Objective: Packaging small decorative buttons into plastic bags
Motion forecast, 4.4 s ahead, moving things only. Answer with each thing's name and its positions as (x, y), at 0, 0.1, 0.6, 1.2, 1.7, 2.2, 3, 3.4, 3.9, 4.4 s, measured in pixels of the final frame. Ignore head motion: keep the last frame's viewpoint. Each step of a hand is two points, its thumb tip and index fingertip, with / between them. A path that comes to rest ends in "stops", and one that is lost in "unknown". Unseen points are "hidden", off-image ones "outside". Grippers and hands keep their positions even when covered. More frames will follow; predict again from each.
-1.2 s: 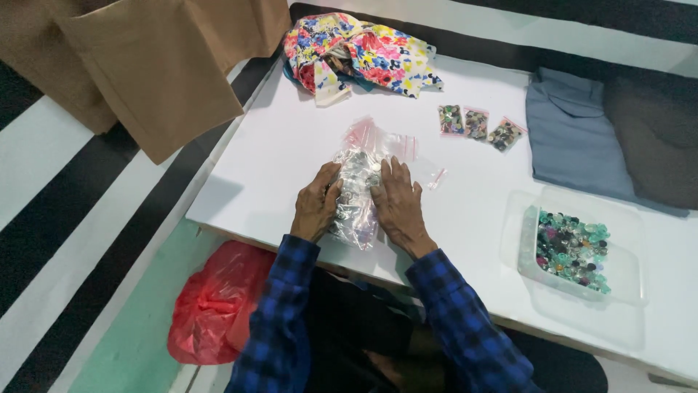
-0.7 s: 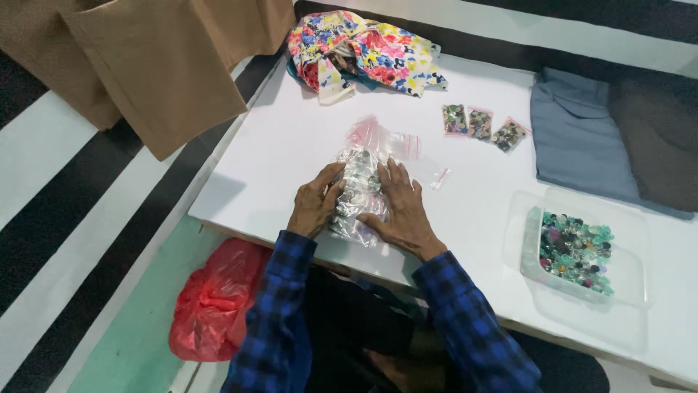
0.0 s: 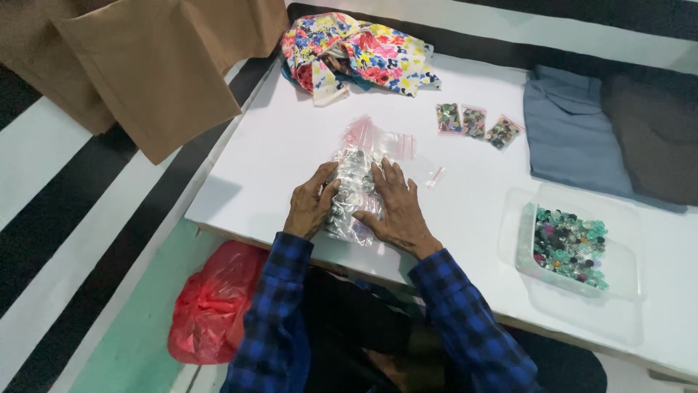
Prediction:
left hand: (340, 181)/(341, 162) (341, 182)/(340, 163) (408, 175)/(407, 157) (541, 226)/(562, 212) (539, 220)/(542, 220) (546, 220)/(552, 217) (577, 218)/(576, 212) (576, 213)/(582, 204) (573, 196)/(578, 186) (446, 220)/(451, 217)
right hand: (351, 216)/(372, 165) (352, 215)/(374, 164) (444, 187)/(450, 162) (586, 227)/(571, 215) (580, 234)/(571, 221) (586, 232)/(577, 224) (601, 218)/(596, 205) (603, 216)/(598, 206) (593, 192)/(592, 184) (461, 221)/(461, 218)

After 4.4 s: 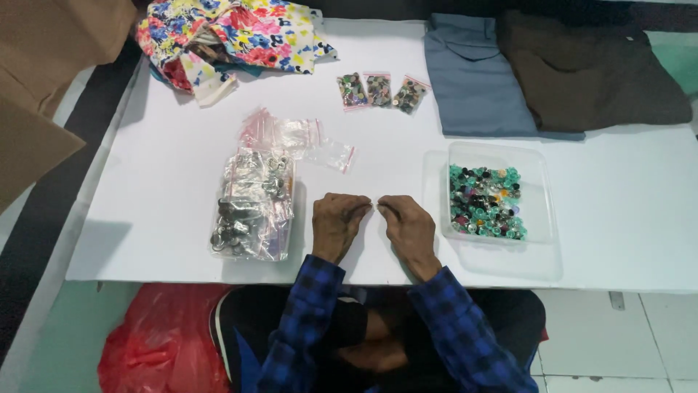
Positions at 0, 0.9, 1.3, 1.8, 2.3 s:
left hand: (367, 207)/(370, 203) (373, 209)/(370, 200) (376, 215)/(369, 202) (457, 201)/(460, 194) (450, 195)/(468, 185)
right hand: (382, 203)/(381, 200) (379, 208)/(381, 193) (382, 212)/(387, 191) (521, 186)/(515, 178) (501, 201)/(501, 190)

